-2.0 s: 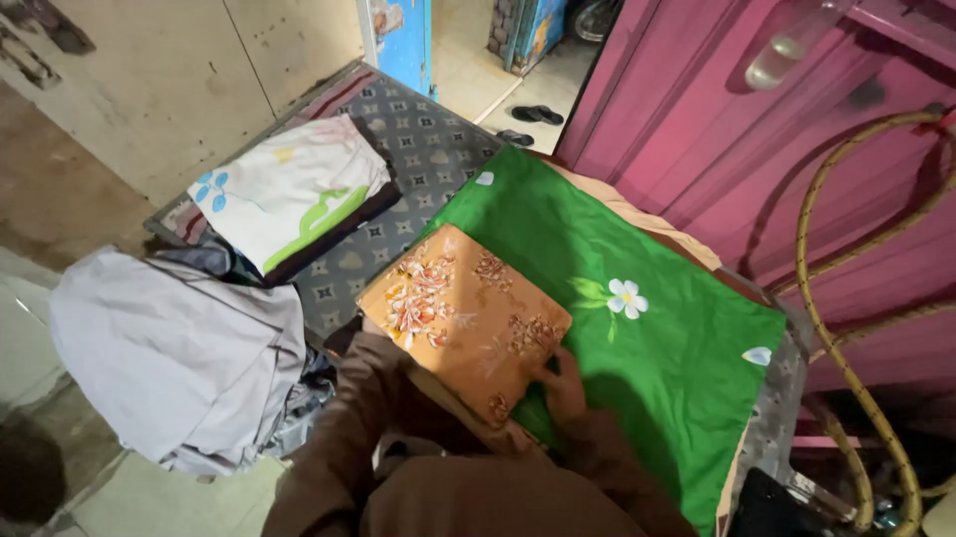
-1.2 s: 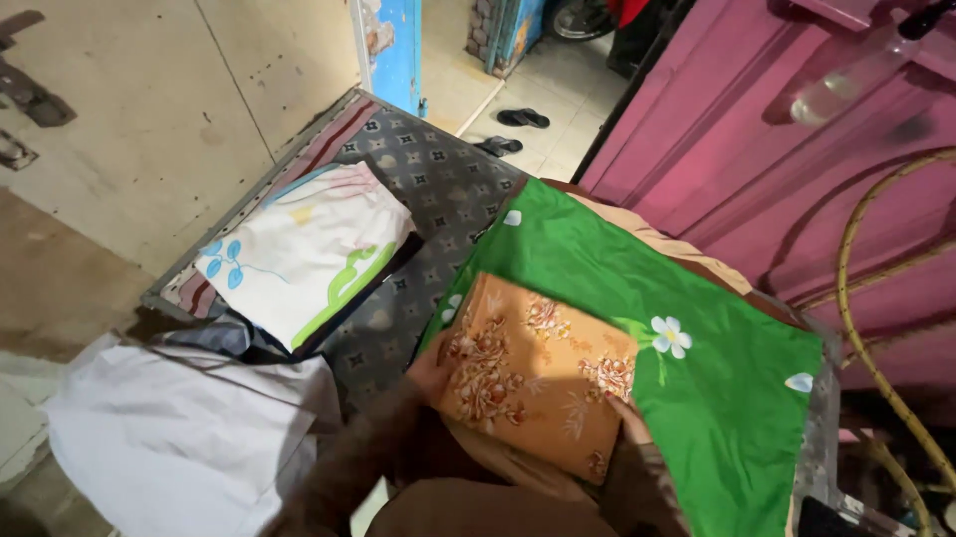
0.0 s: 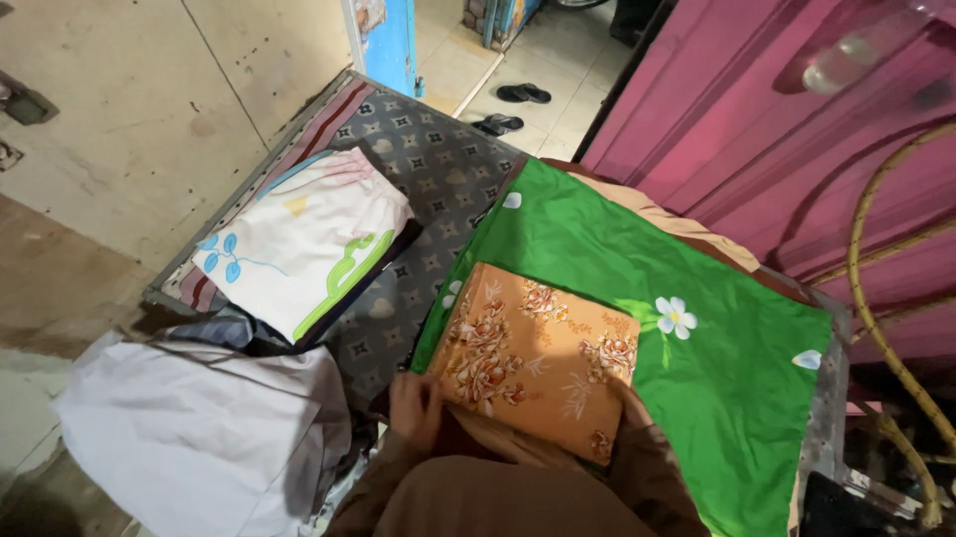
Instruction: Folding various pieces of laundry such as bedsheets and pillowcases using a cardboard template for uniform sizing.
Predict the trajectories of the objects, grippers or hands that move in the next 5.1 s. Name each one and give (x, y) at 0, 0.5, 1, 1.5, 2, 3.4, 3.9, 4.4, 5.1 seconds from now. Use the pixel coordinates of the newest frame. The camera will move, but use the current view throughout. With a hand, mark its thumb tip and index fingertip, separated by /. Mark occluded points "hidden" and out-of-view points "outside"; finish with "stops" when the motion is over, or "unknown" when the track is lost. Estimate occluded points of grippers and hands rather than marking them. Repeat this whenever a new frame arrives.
orange floral cloth: (535, 361) (531, 352) (336, 242) (324, 242) (328, 239) (324, 240) (328, 238) (325, 228) (325, 228)
cardboard template: hidden hidden hidden hidden hidden hidden (103, 411) (424, 281) (470, 325)
left hand: (438, 385)/(433, 383) (492, 363)/(514, 345) (253, 289)/(270, 267) (244, 275)/(254, 264) (227, 279)/(225, 288) (239, 293)/(242, 298) outside (358, 260)/(382, 237) (334, 244)/(303, 206)
right hand: (613, 377)/(594, 363) (620, 348)/(599, 341) (404, 164)/(385, 158) (368, 171)/(371, 174) (383, 162)/(389, 163) (383, 155)/(390, 158) (377, 155)/(388, 156) (446, 146)/(455, 153) (343, 190)/(335, 161)

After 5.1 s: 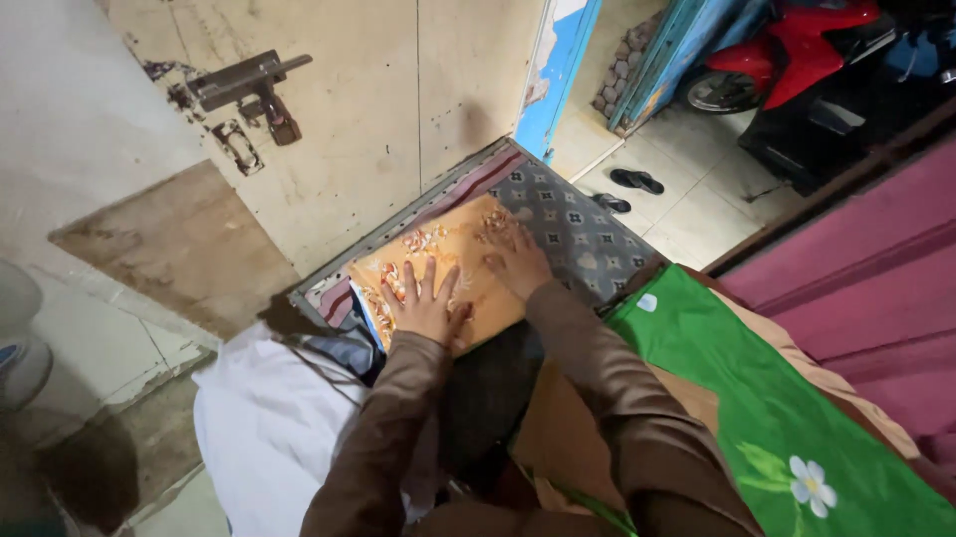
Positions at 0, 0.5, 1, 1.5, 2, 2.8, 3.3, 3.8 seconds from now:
green panda-print pillowcase: (762, 433) (762, 433) (762, 433) (762, 433) (762, 433) (762, 433) (799, 459) (794, 462)
cardboard template: (590, 433) (590, 433) (611, 434) (607, 433) (623, 455) (696, 457) (666, 442) (666, 442)
left hand: (469, 307)/(454, 267) (467, 299)/(445, 265) (455, 367)/(446, 323) (424, 376)/(426, 353) (304, 424)/(239, 421) (479, 430)/(477, 415) (534, 453)/(524, 446) (527, 449)/(517, 445)
right hand: (488, 258)/(489, 230) (482, 249)/(483, 224) (623, 372)/(628, 346) (559, 290)/(556, 285) (613, 377)/(625, 367) (704, 374)/(716, 380) (685, 283)/(697, 272) (688, 295)/(701, 287)

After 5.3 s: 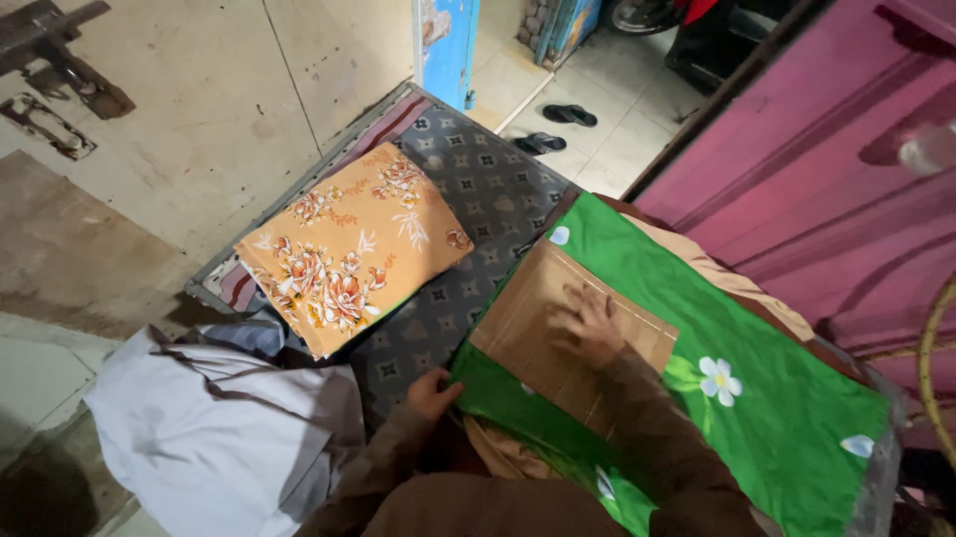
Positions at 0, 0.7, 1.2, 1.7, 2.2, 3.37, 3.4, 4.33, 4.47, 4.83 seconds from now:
green panda-print pillowcase: (687, 380) (712, 408) (722, 383) (715, 384) (718, 397) (707, 385) (707, 385) (781, 372) (777, 366) (732, 367)
cardboard template: (571, 336) (580, 330) (622, 323) stops
left hand: (460, 383)/(451, 375) (492, 325)/(508, 327) (491, 293)/(506, 290) (513, 321)/(513, 316) (543, 339)/(550, 304) (533, 325)/(535, 305) (533, 325)/(536, 304) (543, 323)/(545, 299) (544, 323)/(546, 299) (545, 314)/(543, 274)
right hand: (548, 339)/(544, 304) (546, 341)/(542, 305) (549, 341)/(552, 327) (551, 321)/(554, 314) (581, 375)/(572, 340) (829, 488)/(848, 499) (826, 484)/(850, 498) (636, 239)/(649, 219) (623, 237)/(634, 217) (561, 300)/(563, 287)

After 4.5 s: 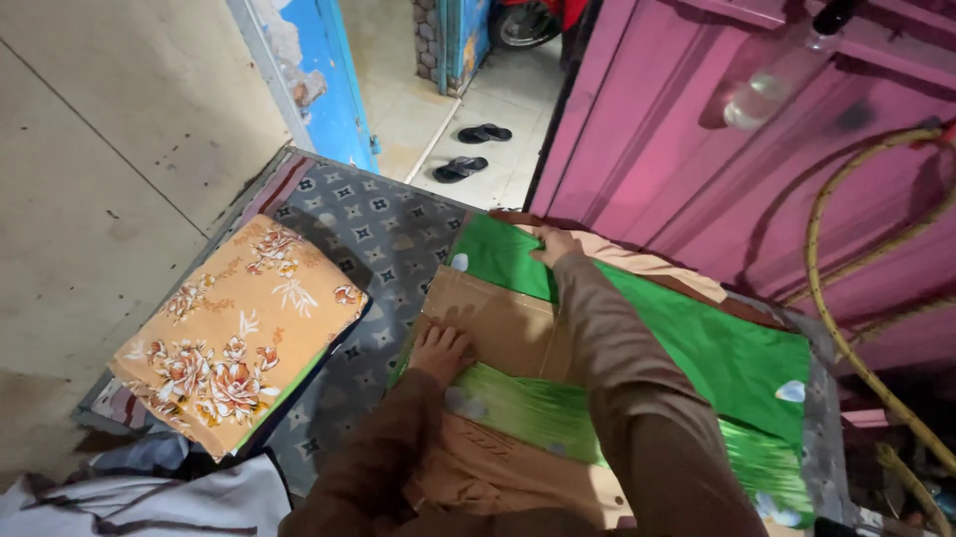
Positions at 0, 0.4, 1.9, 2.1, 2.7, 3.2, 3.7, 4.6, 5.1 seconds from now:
green panda-print pillowcase: (665, 358) (611, 376) (605, 390) (600, 388) (588, 389) (590, 389) (499, 352) (512, 368) (520, 378)
left hand: (473, 359)/(469, 334) (470, 351)/(454, 313) (556, 405)/(569, 371) (548, 385)/(549, 379) (530, 384)/(557, 380) (536, 388)/(553, 383) (523, 395)/(520, 377) (462, 378)/(445, 349) (504, 470)/(516, 431)
right hand: (528, 253)/(533, 230) (481, 333)/(478, 320) (590, 447)/(581, 385) (644, 419)/(650, 400) (802, 509)/(782, 504) (843, 399)/(847, 382) (381, 326)/(382, 294) (602, 383)/(617, 372) (563, 451)/(552, 412)

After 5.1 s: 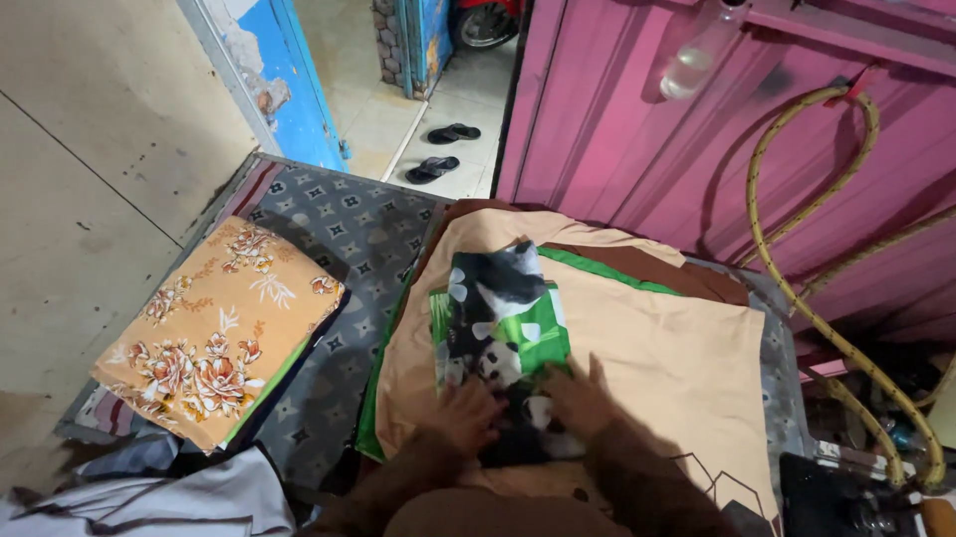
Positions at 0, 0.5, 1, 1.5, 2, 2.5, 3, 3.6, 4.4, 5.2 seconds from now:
green panda-print pillowcase: (505, 351) (510, 367) (506, 366) (508, 378) (509, 396) (506, 395) (534, 360) (478, 358) (294, 238) (291, 316)
left hand: (494, 438)/(504, 400) (459, 298)/(437, 271) (437, 287)/(422, 258) (447, 293)/(456, 286) (438, 320)/(442, 303) (442, 307)/(428, 288) (535, 322)/(514, 278) (432, 363)/(437, 305) (101, 407)/(157, 352) (179, 375)/(180, 384)
right hand: (550, 416)/(538, 380) (539, 296)/(543, 288) (559, 298)/(555, 267) (554, 288)/(542, 276) (550, 304)/(548, 299) (555, 301)/(558, 293) (557, 308)/(554, 294) (469, 390)/(430, 366) (313, 197)/(296, 161) (317, 251)/(325, 242)

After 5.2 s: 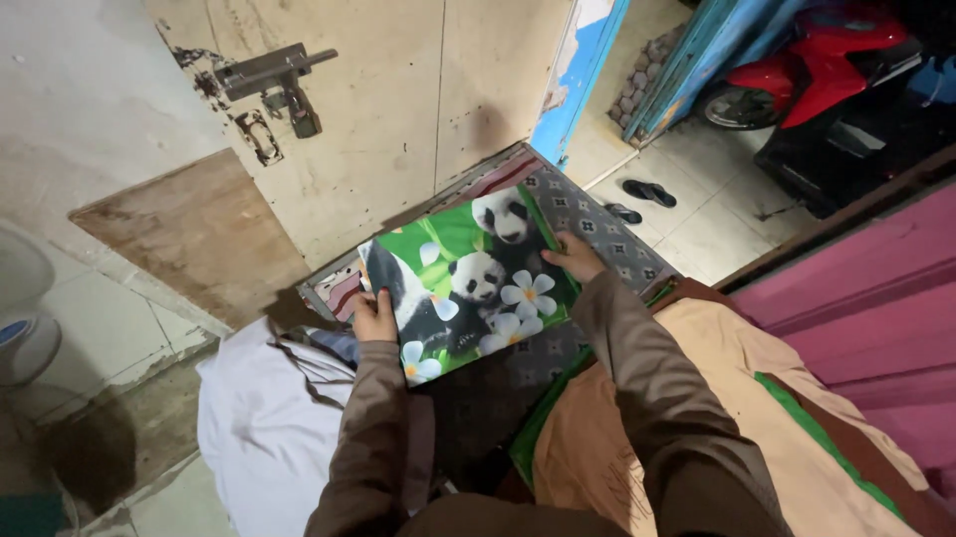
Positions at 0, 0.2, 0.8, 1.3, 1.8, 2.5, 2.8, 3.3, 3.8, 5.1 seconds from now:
cardboard template: hidden hidden hidden (579, 229) (837, 198) (647, 431) (642, 430) (635, 429) (649, 447) (635, 434)
peach and brown shirt: (732, 410) (732, 410) (732, 410) (732, 410) (732, 410) (732, 410) (732, 410) (732, 410) outside outside
left hand: (384, 288)/(378, 295) (375, 288)/(372, 300) (364, 291)/(365, 300) (363, 294)/(364, 301) (508, 270)/(494, 228) (561, 409)/(553, 384) (552, 402)/(552, 388) (547, 396)/(545, 386) (558, 494)/(567, 477) (522, 514)/(531, 503)
right hand: (540, 251)/(546, 245) (540, 241)/(551, 236) (538, 228)/(539, 230) (622, 202)/(621, 199) (902, 233)/(906, 246) (728, 488)/(736, 497) (705, 495)/(713, 494) (695, 494)/(713, 488) (677, 469)/(692, 431) (613, 470)/(607, 413)

